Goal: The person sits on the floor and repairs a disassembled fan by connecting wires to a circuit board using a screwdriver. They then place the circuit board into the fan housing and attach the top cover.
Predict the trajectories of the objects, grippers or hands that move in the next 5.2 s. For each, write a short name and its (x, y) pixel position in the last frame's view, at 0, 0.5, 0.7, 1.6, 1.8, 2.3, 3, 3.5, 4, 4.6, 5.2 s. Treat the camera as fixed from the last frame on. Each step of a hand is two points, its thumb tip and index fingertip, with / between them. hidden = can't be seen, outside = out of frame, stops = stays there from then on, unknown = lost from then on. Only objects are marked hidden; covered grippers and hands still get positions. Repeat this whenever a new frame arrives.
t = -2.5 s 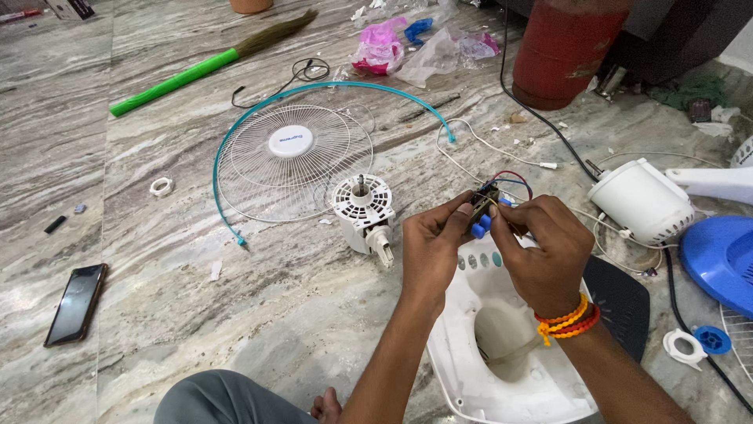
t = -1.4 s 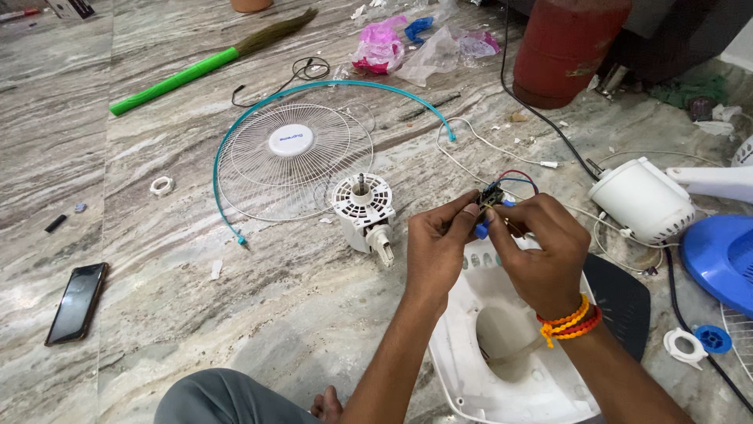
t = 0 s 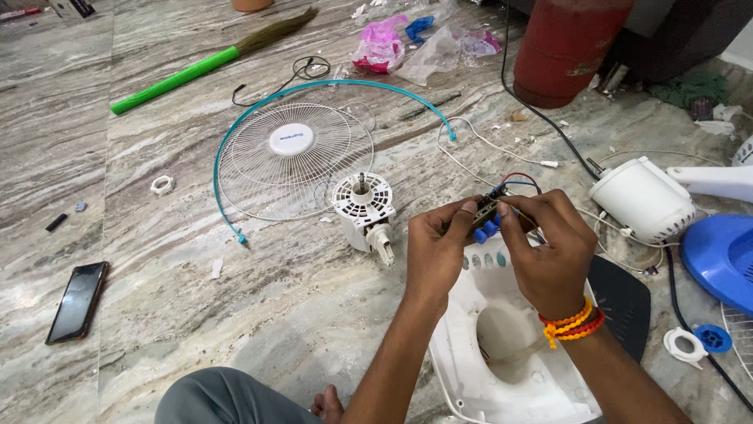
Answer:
black switch circuit board with blue buttons: (487, 212) (488, 212) (488, 212) (489, 212) (489, 212) (494, 217) (494, 222) (489, 225) (488, 228) (492, 220) (486, 220)
left hand: (471, 204)/(483, 198) (471, 204)/(483, 199) (472, 203)/(483, 198) (474, 203)/(486, 199) (474, 202)/(488, 198) (479, 210)/(492, 205) (485, 213)/(493, 205) (478, 209)/(483, 212) (477, 207)/(485, 213) (467, 205)/(469, 213) (468, 197)/(468, 201)
right hand: (503, 209)/(505, 198) (501, 210)/(505, 201) (503, 209)/(507, 200) (501, 211)/(504, 199) (499, 211)/(502, 199) (508, 209)/(512, 198) (504, 215)/(508, 203) (496, 219)/(498, 207) (500, 224)/(502, 214) (492, 220)/(505, 189) (485, 230)/(487, 192)

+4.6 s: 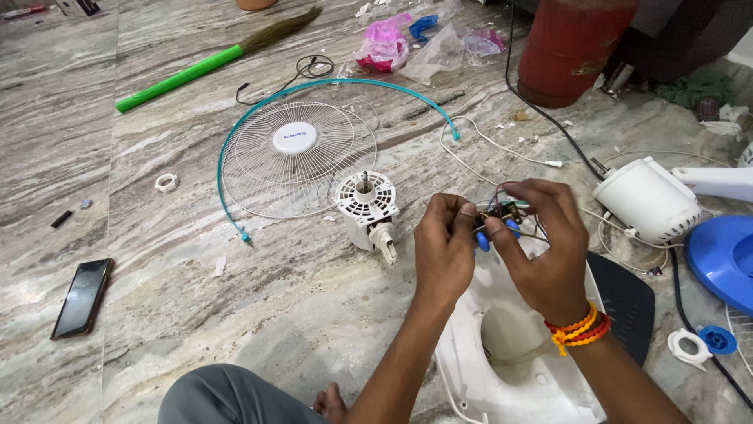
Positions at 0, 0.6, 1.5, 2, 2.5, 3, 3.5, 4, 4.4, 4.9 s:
left hand: (468, 204)/(471, 213) (470, 196)/(469, 201) (485, 205)/(490, 198) (485, 212)/(492, 202) (486, 209)/(488, 207) (484, 209)/(484, 214) (487, 208)/(489, 203) (483, 210)/(489, 201) (488, 213)/(486, 207) (483, 202)/(484, 199)
right hand: (493, 220)/(506, 189) (487, 230)/(489, 192) (493, 220)/(503, 186) (515, 210)/(505, 190) (515, 210)/(500, 194) (505, 220)/(494, 200) (511, 211)/(498, 194) (510, 209)/(498, 193) (515, 208)/(502, 192) (525, 197)/(519, 176)

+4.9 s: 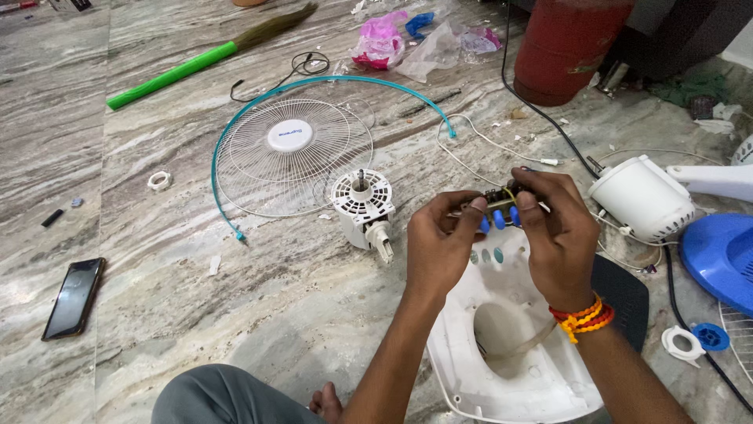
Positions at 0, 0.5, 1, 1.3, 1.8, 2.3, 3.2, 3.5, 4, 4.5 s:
black switch circuit board with blue buttons: (494, 206) (478, 191) (452, 213) (453, 212) (461, 203) (460, 204) (476, 203) (477, 203) (481, 210) (483, 214)
left hand: (480, 201)/(481, 197) (445, 185)/(451, 181) (414, 188)/(435, 183) (417, 187)/(438, 182) (424, 184)/(444, 182) (426, 186)/(441, 180) (449, 194)/(458, 188) (449, 194)/(460, 191) (456, 201)/(468, 197) (458, 202)/(474, 200)
right hand: (522, 195)/(516, 174) (570, 192)/(578, 180) (519, 191)/(494, 199) (515, 201)/(498, 192) (534, 185)/(529, 183) (560, 177)/(554, 170) (529, 191)/(543, 195) (504, 210)/(510, 197) (500, 212)/(505, 202) (504, 216)/(503, 201)

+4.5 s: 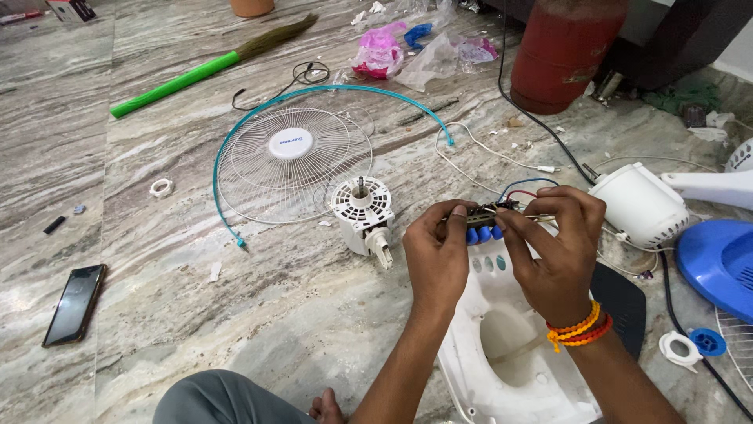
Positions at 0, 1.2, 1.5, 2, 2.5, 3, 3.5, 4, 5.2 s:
black switch circuit board with blue buttons: (482, 220) (478, 227) (475, 228) (476, 233) (494, 224) (476, 201) (459, 209) (477, 199) (506, 253)
white plastic fan base housing: (516, 333) (516, 333) (516, 333) (516, 333) (516, 333) (516, 333) (516, 333) (516, 333) (499, 357)
left hand: (458, 209)/(474, 207) (473, 225)/(475, 211) (474, 227)/(477, 212) (469, 220)/(473, 217) (487, 217)/(491, 207) (463, 214)/(467, 182) (441, 213)/(448, 173) (420, 212)/(409, 194) (441, 262)/(428, 203)
right hand: (503, 223)/(502, 208) (494, 227)/(498, 219) (491, 230)/(495, 219) (487, 231)/(488, 218) (553, 210)/(551, 194) (535, 192)/(536, 183) (464, 232)/(471, 200) (478, 225)/(487, 192) (512, 279)/(501, 242)

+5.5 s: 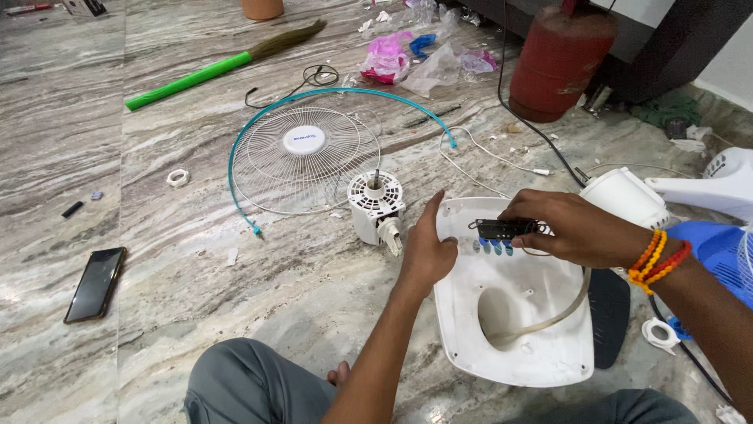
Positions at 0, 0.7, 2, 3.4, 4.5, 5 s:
black switch circuit board with blue buttons: (505, 231) (498, 240) (484, 243) (497, 250) (490, 250) (491, 251)
white plastic fan base housing: (513, 294) (512, 292) (508, 300) (520, 308) (512, 304) (511, 303)
left hand: (450, 242)/(440, 188) (451, 239)/(438, 188) (447, 224)/(424, 193) (471, 254)/(447, 219) (472, 261)/(443, 221) (471, 259)/(440, 226)
right hand: (510, 250)/(499, 220) (500, 261)/(490, 232) (490, 259)/(479, 238) (535, 254)/(534, 246) (534, 255)/(526, 246) (530, 252)/(522, 234)

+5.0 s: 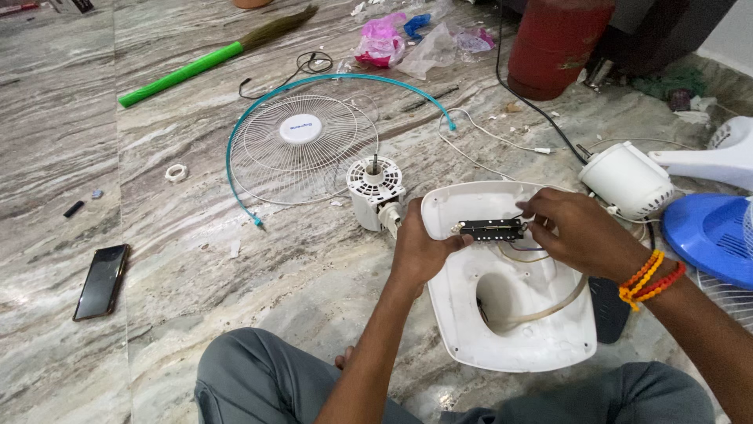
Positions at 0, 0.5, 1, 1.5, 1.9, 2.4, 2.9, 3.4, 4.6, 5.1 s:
black switch circuit board with blue buttons: (491, 231) (496, 235) (495, 236) (494, 234) (491, 229) (488, 229) (489, 229) (490, 229) (428, 222) (424, 219)
white plastic fan base housing: (508, 277) (516, 281) (514, 281) (513, 279) (511, 276) (508, 274) (508, 272) (507, 274) (437, 267) (431, 262)
small teal plastic container: hidden hidden hidden hidden hidden hidden hidden hidden (512, 208) (516, 259)
left hand: (471, 240)/(439, 208) (477, 244)/(441, 188) (480, 252)/(465, 215) (477, 250)/(466, 224) (473, 245)/(463, 220) (471, 246)/(459, 219) (472, 245)/(467, 219) (472, 246)/(464, 219) (412, 238)/(408, 208) (407, 235)/(403, 207)
right hand: (530, 231)/(522, 213) (494, 254)/(485, 227) (497, 254)/(485, 225) (504, 252)/(494, 219) (534, 228)/(524, 214) (528, 231)/(522, 222) (533, 229)/(522, 222) (532, 229)/(522, 222) (517, 237)/(509, 230) (519, 299)/(504, 287)

